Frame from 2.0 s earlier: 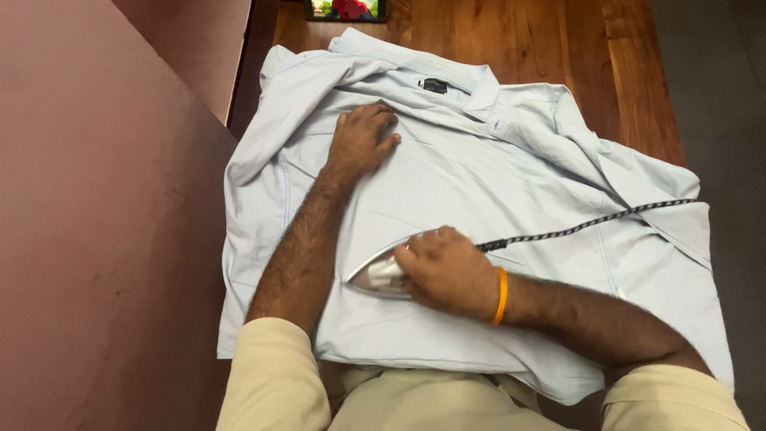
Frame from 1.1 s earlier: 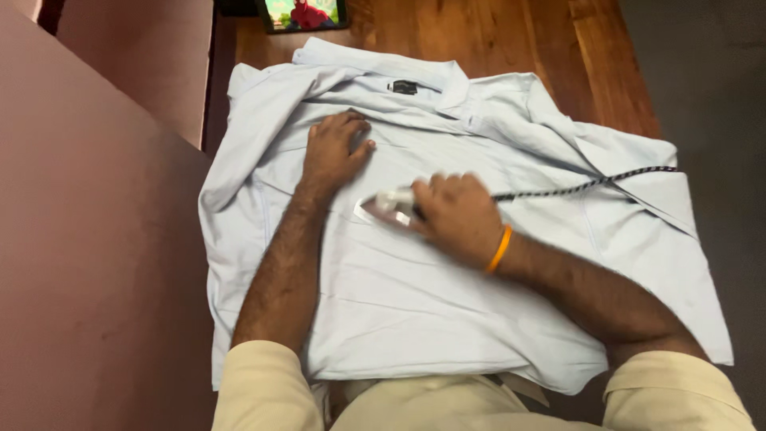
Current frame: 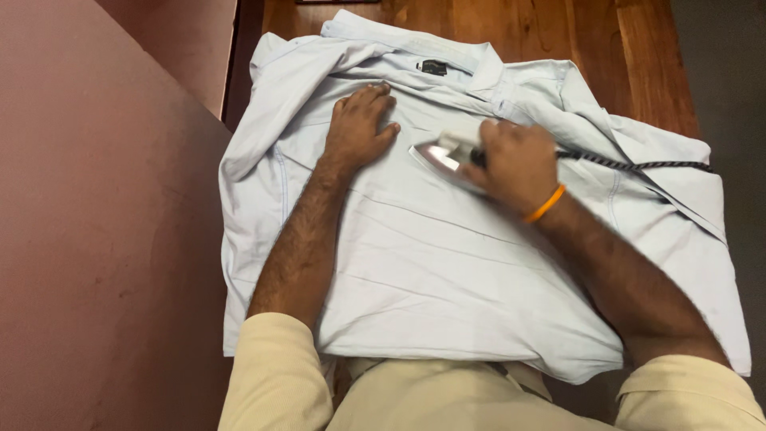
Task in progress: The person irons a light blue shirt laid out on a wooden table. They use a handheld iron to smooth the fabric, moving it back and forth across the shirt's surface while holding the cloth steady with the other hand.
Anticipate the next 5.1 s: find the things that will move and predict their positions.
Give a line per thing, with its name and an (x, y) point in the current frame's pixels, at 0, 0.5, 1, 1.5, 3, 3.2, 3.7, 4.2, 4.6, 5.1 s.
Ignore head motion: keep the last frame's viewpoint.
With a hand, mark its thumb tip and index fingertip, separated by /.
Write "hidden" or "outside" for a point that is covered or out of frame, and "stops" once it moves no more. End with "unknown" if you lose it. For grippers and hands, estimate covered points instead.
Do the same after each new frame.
chrome and white corded iron: (467, 163) (408, 273) (447, 170) (427, 217) (419, 238) (436, 194) (457, 172) (421, 232) (475, 144) (478, 145)
right hand: (459, 171)/(489, 146) (405, 298)/(415, 270) (439, 176)/(467, 153) (414, 234)/(439, 208) (405, 261)/(424, 229) (423, 208)/(450, 182) (447, 180)/(477, 160) (409, 248)/(429, 218) (461, 145)/(497, 126) (469, 143)/(507, 128)

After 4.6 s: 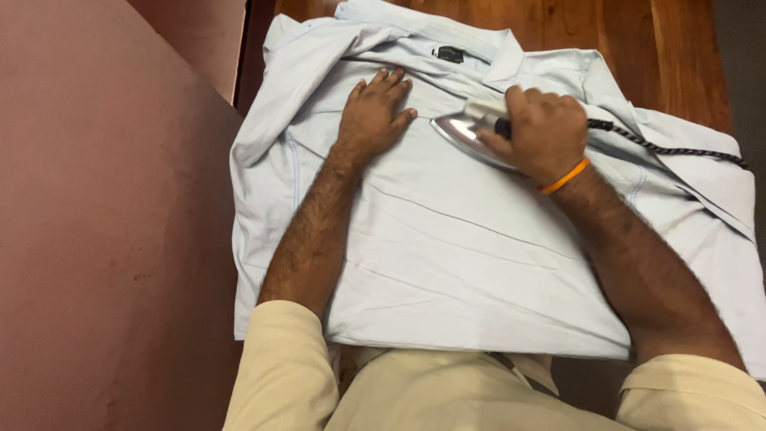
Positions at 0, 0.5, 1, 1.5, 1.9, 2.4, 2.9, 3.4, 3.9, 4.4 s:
chrome and white corded iron: (491, 134) (493, 135) (448, 194) (439, 197) (489, 132) (424, 253) (474, 150) (489, 133) (426, 256) (458, 169)
right hand: (476, 135)/(515, 116) (484, 133)/(524, 118) (431, 210)/(463, 187) (426, 214)/(455, 188) (478, 136)/(518, 118) (416, 276)/(436, 247) (466, 153)/(502, 131) (477, 140)/(516, 119) (418, 277)/(434, 248) (448, 179)/(481, 157)

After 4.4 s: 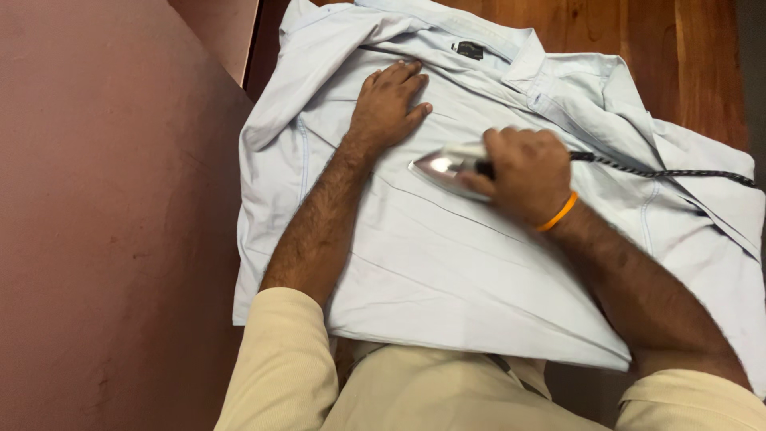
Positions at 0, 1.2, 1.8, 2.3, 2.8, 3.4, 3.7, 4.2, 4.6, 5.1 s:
chrome and white corded iron: (472, 169) (459, 192) (456, 206) (449, 207) (496, 150) (473, 208) (475, 128) (475, 200) (472, 230) (476, 203)
left hand: (429, 108)/(423, 76) (427, 107)/(422, 75) (428, 107)/(423, 72) (428, 106)/(423, 71) (429, 105)/(423, 72) (425, 106)/(421, 72) (419, 110)/(416, 79) (413, 112)/(412, 78) (422, 114)/(409, 82) (470, 117)/(467, 88)
right hand: (460, 179)/(496, 158) (445, 206)/(470, 177) (443, 223)/(474, 198) (442, 221)/(467, 195) (483, 154)/(521, 133) (455, 223)/(494, 194) (449, 134)/(495, 101) (447, 198)/(489, 178) (446, 234)/(489, 218) (452, 208)/(493, 190)

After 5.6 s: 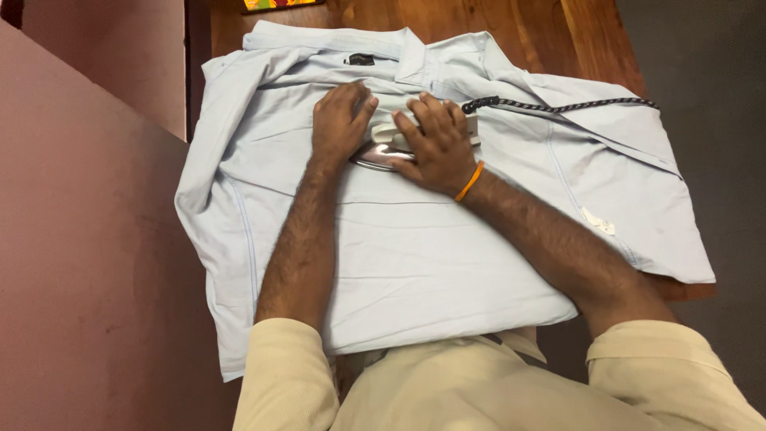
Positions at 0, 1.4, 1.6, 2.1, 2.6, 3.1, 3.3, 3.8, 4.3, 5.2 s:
chrome and white corded iron: (407, 141) (408, 132) (405, 148) (391, 230) (398, 146) (394, 184) (398, 215) (398, 149) (408, 195) (405, 176)
left hand: (375, 102)/(366, 94) (367, 112)/(357, 94) (368, 109)/(358, 90) (371, 118)/(358, 88) (370, 105)/(358, 89) (374, 110)/(357, 84) stops
right hand: (381, 162)/(393, 111) (385, 142)/(411, 117) (384, 156)/(409, 133) (386, 244)/(392, 219) (383, 156)/(412, 120) (385, 189)/(422, 163) (391, 219)/(430, 192) (386, 147)/(429, 126) (402, 197)/(440, 174) (391, 163)/(435, 149)

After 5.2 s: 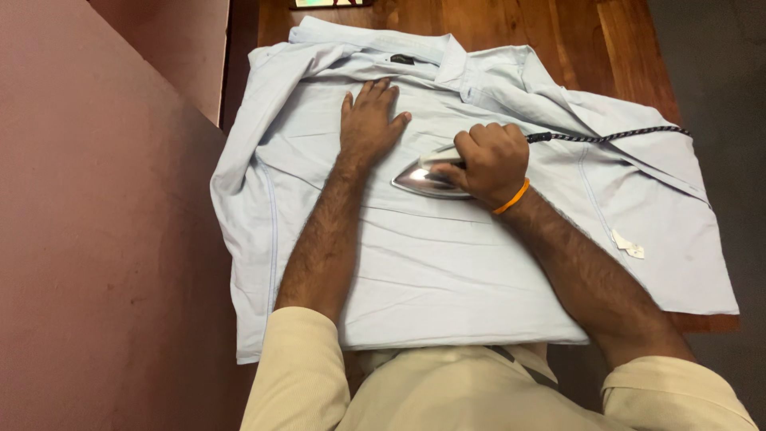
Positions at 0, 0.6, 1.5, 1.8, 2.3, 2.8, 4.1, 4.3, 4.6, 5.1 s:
chrome and white corded iron: (448, 174) (445, 133) (449, 159) (462, 173) (462, 173) (447, 141) (451, 165) (453, 161) (465, 162) (465, 162)
left hand: (408, 117)/(393, 86) (408, 115)/(394, 90) (413, 120)/(397, 93) (415, 119)/(397, 89) (420, 113)/(397, 85) (410, 97)/(403, 90) (416, 114)/(406, 88) stops
right hand: (425, 164)/(469, 154) (413, 116)/(461, 112) (427, 154)/(462, 123) (437, 269)/(423, 209) (433, 291)/(419, 231) (425, 141)/(461, 120) (425, 162)/(466, 142) (424, 167)/(454, 126) (414, 237)/(405, 179) (442, 190)/(460, 141)

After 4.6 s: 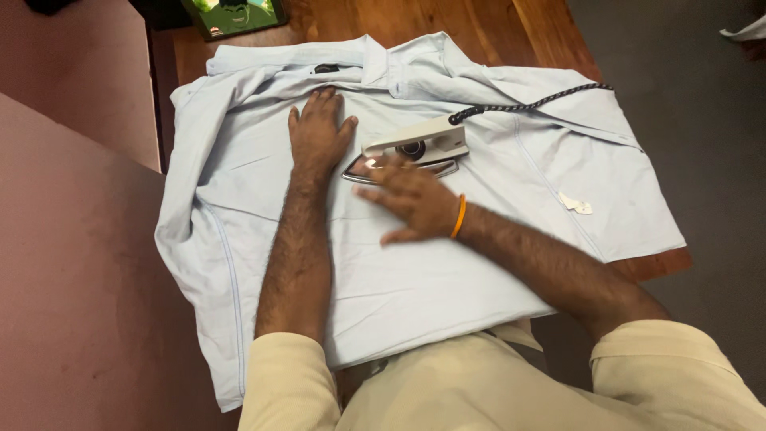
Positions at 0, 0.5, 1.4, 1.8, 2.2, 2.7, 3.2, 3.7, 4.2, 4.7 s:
chrome and white corded iron: (407, 153) (407, 153) (401, 191) (398, 184) (394, 142) (405, 206) (392, 144) (401, 215) (393, 141) (392, 152)
right hand: (376, 240)/(354, 185) (392, 189)/(397, 138) (385, 203)/(411, 172) (381, 188)/(411, 161) (367, 145)/(407, 117) (387, 213)/(425, 184) (362, 146)/(403, 121) (386, 224)/(426, 198) (366, 138)/(405, 115) (371, 153)/(410, 131)

